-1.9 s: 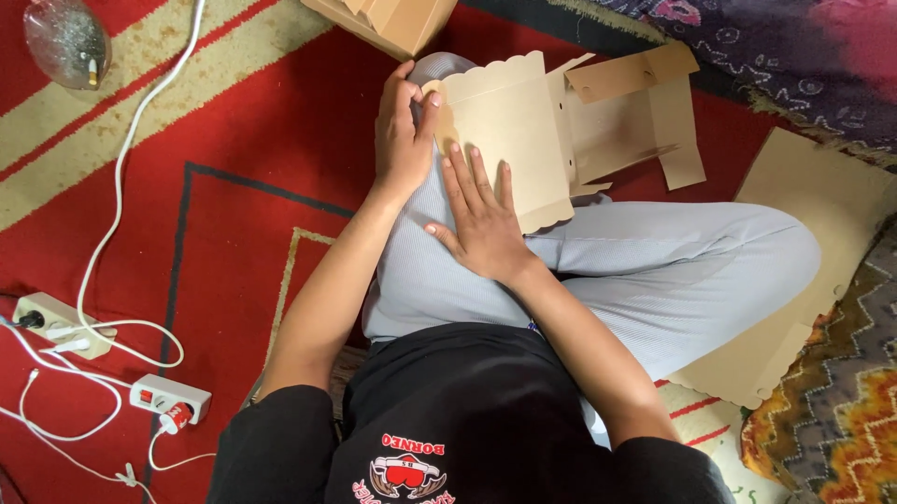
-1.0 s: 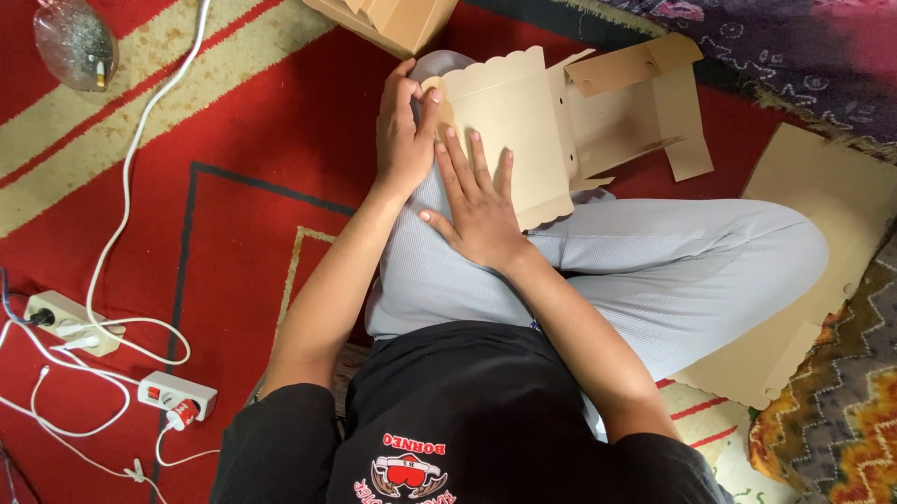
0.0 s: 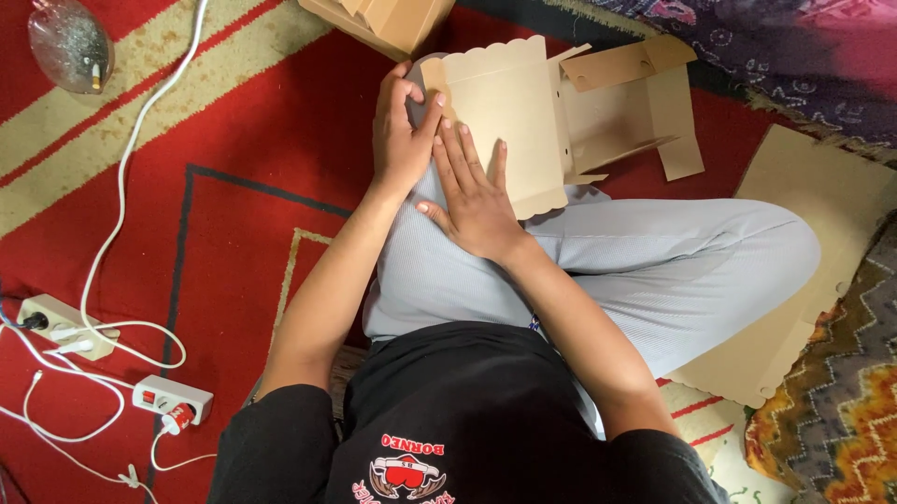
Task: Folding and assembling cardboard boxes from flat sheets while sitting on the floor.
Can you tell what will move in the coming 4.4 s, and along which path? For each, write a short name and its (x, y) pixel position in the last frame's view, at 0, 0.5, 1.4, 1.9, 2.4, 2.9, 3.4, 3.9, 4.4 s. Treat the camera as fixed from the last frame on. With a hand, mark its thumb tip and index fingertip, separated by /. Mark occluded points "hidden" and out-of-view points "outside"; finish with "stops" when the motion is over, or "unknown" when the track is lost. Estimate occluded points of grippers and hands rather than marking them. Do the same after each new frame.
partly folded cardboard box blank: (559, 123) (558, 122) (565, 120) (569, 120) (570, 124) (570, 135) (560, 162) (532, 185) (491, 171)
left hand: (438, 96)/(419, 104) (436, 93)/(419, 102) (437, 94)/(421, 103) (452, 99)/(419, 100) (439, 91)/(419, 100) (440, 98)/(418, 105) (440, 126)/(423, 132) (410, 196)/(407, 219) (392, 213)/(388, 249)
right hand: (416, 204)/(435, 138) (441, 274)/(454, 209) (446, 264)/(459, 197) (424, 203)/(439, 137) (439, 236)/(449, 174) (459, 247)/(453, 217) (488, 256)/(471, 250) (465, 285)/(457, 266) (580, 201)/(573, 194)

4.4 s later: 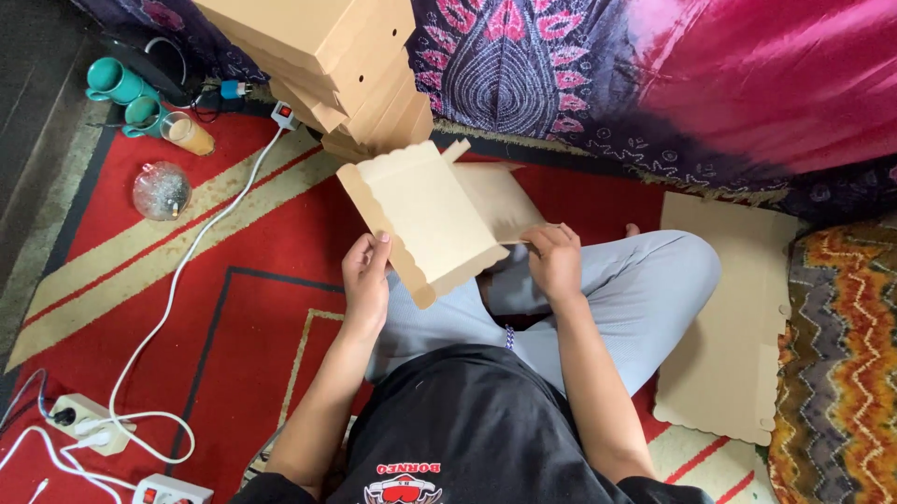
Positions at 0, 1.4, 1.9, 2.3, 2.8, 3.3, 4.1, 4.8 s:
partly folded cardboard box blank: (455, 217) (515, 245) (477, 239) (475, 239) (472, 239) (508, 257) (546, 249) (538, 258)
left hand: (388, 234)/(386, 260) (409, 244)/(392, 230) (405, 245)/(387, 221) (472, 247)/(456, 208) (469, 245)/(444, 207) (507, 285)/(495, 238) (608, 317)/(623, 241) (600, 341)/(597, 281)
right hand: (530, 246)/(522, 239) (537, 305)/(534, 301) (525, 293)/(524, 281) (528, 296)/(531, 275) (567, 270)/(591, 235) (638, 286)/(653, 259) (632, 310)/(637, 264) (597, 268)/(621, 242)

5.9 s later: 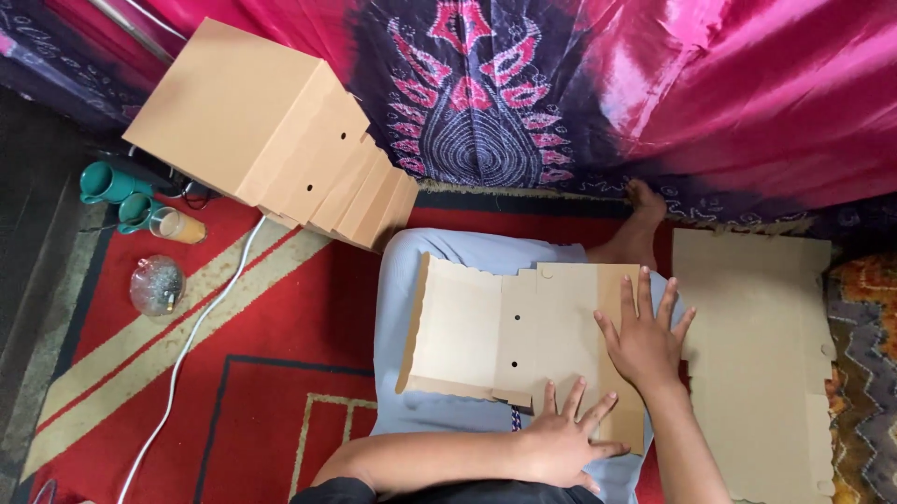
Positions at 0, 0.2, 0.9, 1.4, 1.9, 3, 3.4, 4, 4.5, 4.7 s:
partly folded cardboard box blank: (523, 337) (523, 340) (524, 336) (528, 334) (524, 319) stops
left hand: (598, 492)/(628, 445) (600, 492)/(627, 448) (596, 451)/(619, 422) (597, 442)/(616, 410) (594, 428)/(609, 401) (599, 428)/(617, 405) stops
right hand: (599, 315)/(627, 278) (599, 341)/(625, 303) (609, 304)/(639, 269) (616, 379)/(641, 343) (616, 317)/(638, 284) (611, 349)/(636, 312) (606, 295)/(626, 265) (609, 351)/(632, 316) (606, 317)/(627, 282) (607, 305)/(628, 272)

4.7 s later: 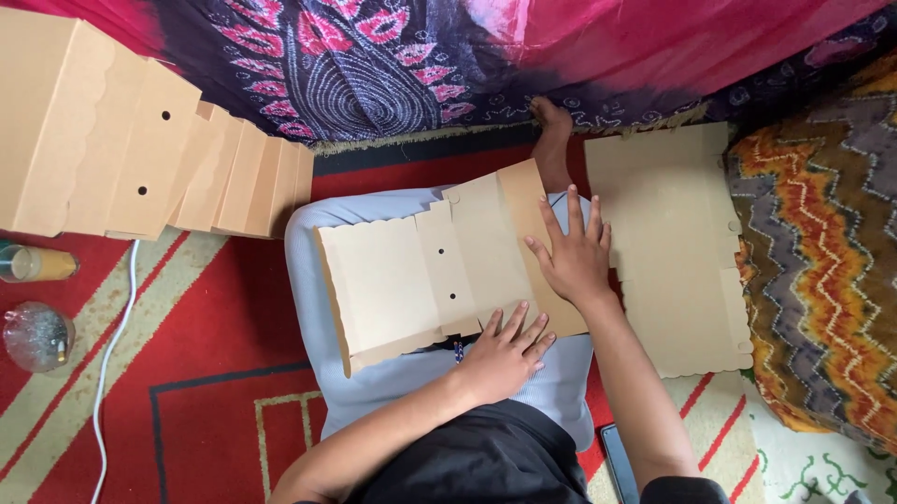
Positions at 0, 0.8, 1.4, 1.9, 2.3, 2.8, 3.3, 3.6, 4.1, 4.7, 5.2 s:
left hand: (542, 364)/(553, 336) (544, 384)/(544, 360) (541, 356)/(554, 344) (523, 387)/(551, 373) (533, 395)/(545, 373) (534, 391)/(546, 374) (535, 392)/(544, 365) (536, 383)/(546, 354) stops
right hand: (527, 240)/(542, 201) (536, 313)/(554, 274) (574, 314)/(591, 282) (545, 306)/(567, 276) (543, 239)/(575, 205) (537, 284)/(562, 247) (535, 244)/(556, 207) (536, 224)/(559, 188) (532, 301)/(546, 263) (539, 214)/(564, 178) (540, 236)/(576, 204)

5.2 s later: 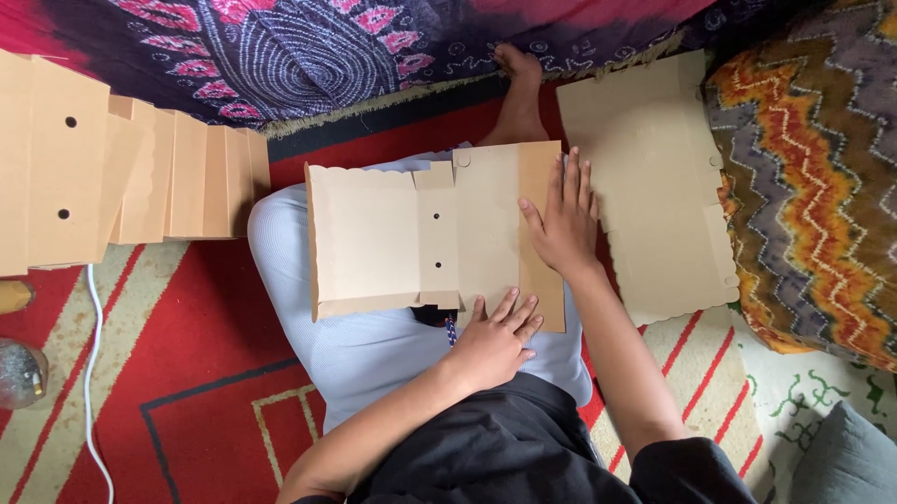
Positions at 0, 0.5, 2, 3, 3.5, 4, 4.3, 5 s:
right hand: (522, 199)/(557, 160) (526, 257)/(553, 213) (529, 227)/(555, 185) (524, 230)/(561, 186) (518, 210)/(550, 162) (524, 180)/(557, 132) (521, 240)/(544, 192) (523, 207)/(552, 154)

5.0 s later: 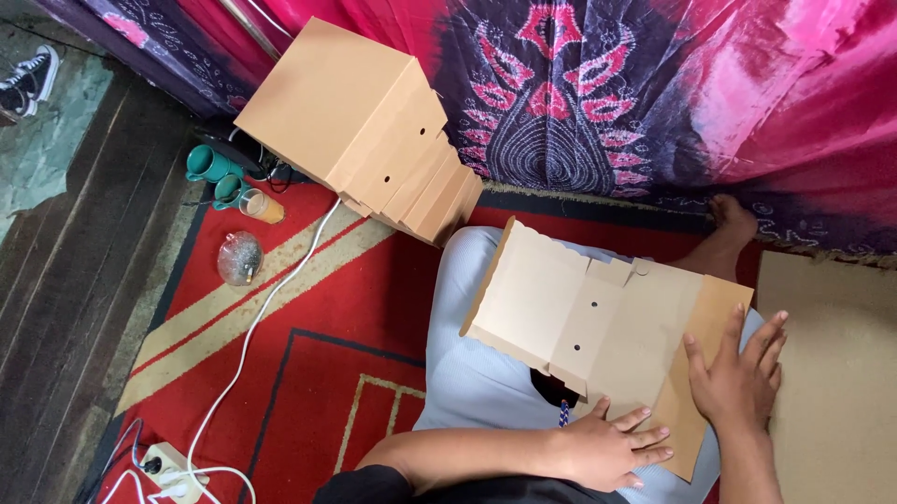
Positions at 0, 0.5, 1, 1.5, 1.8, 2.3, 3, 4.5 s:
right hand: (691, 339)/(743, 307) (718, 278)/(766, 253) (719, 298)/(764, 270) (694, 361)/(740, 328) (674, 396)/(718, 360) (691, 341)/(732, 307) (712, 318)/(762, 291) (695, 290)/(739, 263)

